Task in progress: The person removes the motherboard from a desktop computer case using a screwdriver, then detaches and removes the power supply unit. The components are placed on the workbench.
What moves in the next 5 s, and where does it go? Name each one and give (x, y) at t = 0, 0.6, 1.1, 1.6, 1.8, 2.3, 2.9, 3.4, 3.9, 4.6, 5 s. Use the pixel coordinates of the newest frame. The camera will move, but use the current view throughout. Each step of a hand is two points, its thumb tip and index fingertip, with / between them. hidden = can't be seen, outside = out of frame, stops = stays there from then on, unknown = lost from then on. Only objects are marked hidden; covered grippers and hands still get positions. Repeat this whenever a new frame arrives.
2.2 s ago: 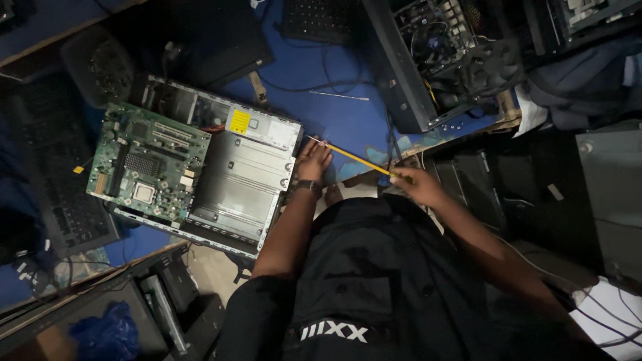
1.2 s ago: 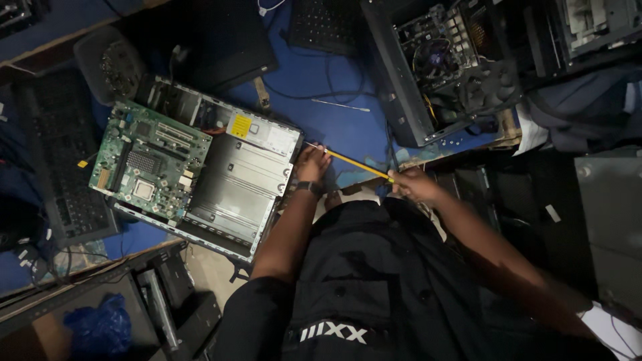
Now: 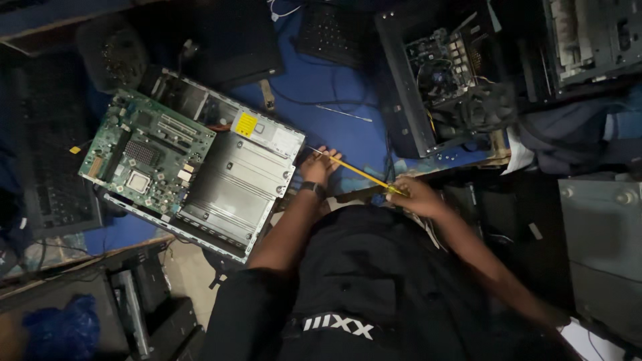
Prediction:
long yellow screwdriver: (364, 174) (362, 175) (362, 175) (361, 177) (361, 176) (393, 196) (451, 253) (474, 230) (433, 211) (365, 175) (352, 147)
left hand: (329, 148)/(326, 142) (333, 150)/(332, 144) (329, 152)/(326, 146) (304, 143)/(310, 140) (302, 141)/(311, 137) (336, 145)/(338, 143) (415, 177)/(415, 175) (420, 160)/(415, 156) (370, 193)/(368, 187) (256, 178)/(251, 159) (237, 129)/(235, 110)
right hand: (390, 195)/(392, 190) (389, 197)/(395, 195) (386, 202)/(389, 190) (389, 201)/(393, 193) (389, 201)/(394, 192) (427, 233)/(429, 221) (457, 292)/(460, 289) (490, 273)/(488, 270) (462, 241)/(466, 245) (383, 208)/(392, 199) (359, 188)/(370, 179)

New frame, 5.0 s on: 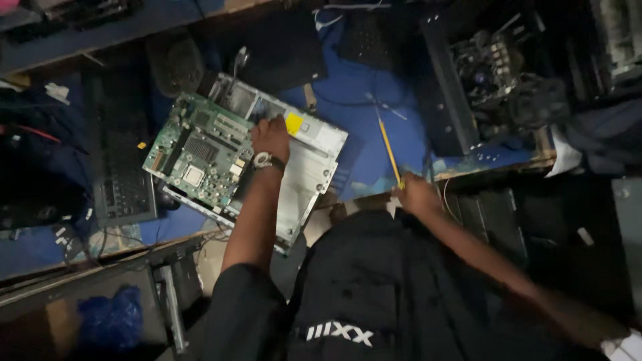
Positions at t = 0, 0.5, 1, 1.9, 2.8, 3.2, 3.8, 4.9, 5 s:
long yellow screwdriver: (388, 148) (390, 140) (392, 144) (394, 144) (402, 148) (402, 150) (401, 153) (393, 150) (393, 153)
green motherboard: (201, 154) (203, 153) (195, 153) (105, 162) (100, 169) (116, 166) (119, 162) (122, 168) (122, 168)
grey power supply unit with yellow label: (315, 132) (315, 132) (315, 132) (315, 132) (315, 132) (315, 132) (315, 132) (304, 142) (300, 145)
left hand: (280, 130)/(279, 112) (250, 159)/(250, 136) (228, 162)/(227, 145) (97, 172)/(83, 159) (124, 163)/(119, 149) (147, 158)/(146, 150) (157, 164)/(151, 152) (276, 154)/(270, 151) (272, 156)/(268, 152)

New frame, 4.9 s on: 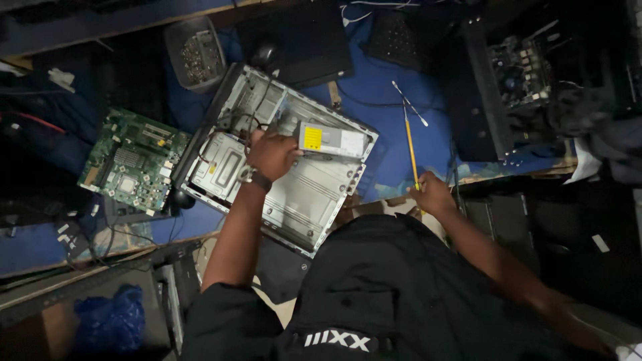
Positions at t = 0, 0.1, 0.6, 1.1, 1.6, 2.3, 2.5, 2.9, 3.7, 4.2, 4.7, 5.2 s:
long yellow screwdriver: (412, 152) (412, 155) (412, 153) (411, 143) (411, 143) (411, 143) (411, 143) (415, 148) (460, 157) (480, 187) (459, 192) (456, 191)
grey power supply unit with yellow label: (332, 141) (329, 145) (318, 180) (384, 243) (393, 207) (397, 184) (397, 178) (401, 178) (407, 175) (407, 172) stops
left hand: (299, 153)/(293, 150) (297, 155)/(292, 150) (279, 197)/(272, 199) (348, 280)/(335, 274) (354, 223)/(350, 228) (362, 182)/(359, 195) (364, 175)/(357, 188) (372, 189)/(354, 177) (383, 195)/(379, 164) (426, 182)/(441, 166) (426, 189)/(436, 185) (421, 188)/(431, 183)
right hand: (407, 189)/(420, 182) (407, 189)/(420, 182) (408, 186)/(424, 171) (416, 248)/(393, 204) (399, 197)/(395, 165) (399, 168)/(405, 148) (426, 170)/(437, 153) (428, 198)/(441, 190) (490, 168)/(499, 157) (517, 196)/(536, 178) (475, 197)/(489, 175) (471, 195)/(487, 173)

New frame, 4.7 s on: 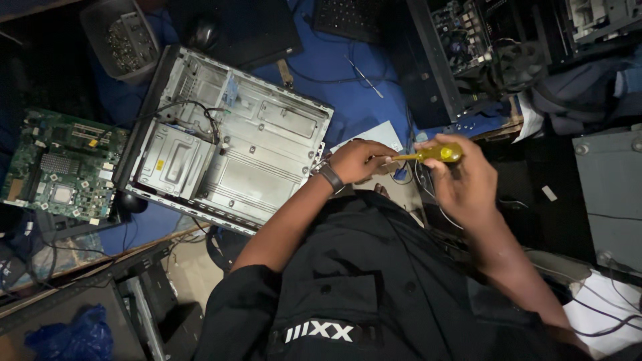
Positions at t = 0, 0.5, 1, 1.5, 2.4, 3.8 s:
long yellow screwdriver: (416, 156) (413, 156) (413, 155) (409, 158) (412, 157) (397, 163)
left hand: (387, 160)/(395, 155) (382, 160)/(391, 154) (386, 159)/(390, 154) (360, 166)/(360, 141) (391, 167)/(399, 158) (393, 167)/(385, 149)
right hand: (430, 158)/(441, 134) (426, 157)/(439, 133) (430, 160)/(437, 133) (449, 155)/(435, 150) (444, 124)/(404, 153) (425, 190)/(405, 159)

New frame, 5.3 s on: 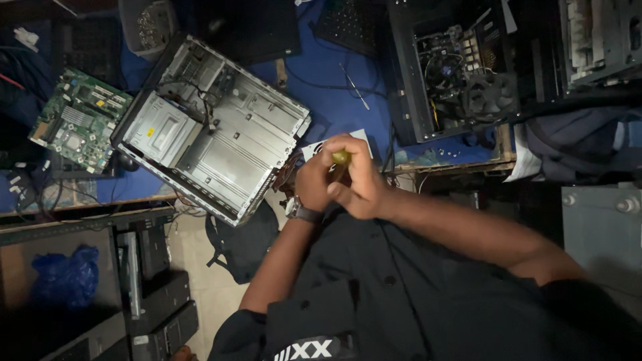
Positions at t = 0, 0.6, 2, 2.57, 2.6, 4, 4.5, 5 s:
long yellow screwdriver: (339, 160) (336, 175) (283, 196) (278, 194) (281, 192) (333, 109) (332, 112) (347, 112)
left hand: (343, 166)/(338, 157) (344, 170)/(350, 161) (317, 184)/(313, 180) (314, 182)/(311, 175) (317, 180)/(314, 173) (334, 136)/(337, 124) (337, 135)/(337, 123) (333, 170)/(327, 139)
right hand: (343, 184)/(334, 156) (353, 124)/(344, 124) (463, 152)/(464, 151) (437, 167)/(435, 164) (425, 170)/(423, 165) (328, 120)/(326, 87) (329, 122)/(325, 91) (341, 109)/(337, 108)

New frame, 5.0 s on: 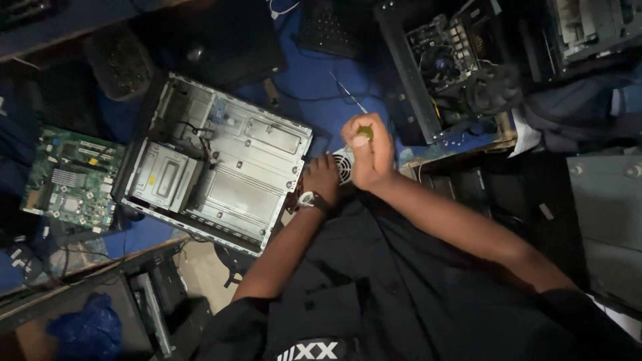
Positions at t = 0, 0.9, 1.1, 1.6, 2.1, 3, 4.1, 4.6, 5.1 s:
long yellow screwdriver: (363, 135) (352, 145) (347, 163) (329, 148) (349, 150) hidden (349, 151) (370, 146) (368, 141)
grey power supply unit with yellow label: (346, 165) (350, 162) (349, 164) (347, 169) (350, 169) (358, 164) hidden (328, 176) (328, 176)
left hand: (341, 179)/(330, 150) (353, 156)/(350, 134) (353, 158)/(352, 148) (345, 155)/(348, 144) (355, 149)/(356, 139) (353, 151)/(351, 146) (347, 159)/(346, 150) (380, 212)/(374, 204) (383, 216)/(377, 209)
right hand: (358, 135)/(352, 133) (368, 142)/(349, 133) (339, 163)/(338, 155) (321, 143)/(337, 155) (357, 127)/(362, 144) (356, 128)/(380, 148) (333, 152)/(347, 138) (403, 129)/(367, 131) (398, 130)/(367, 138)

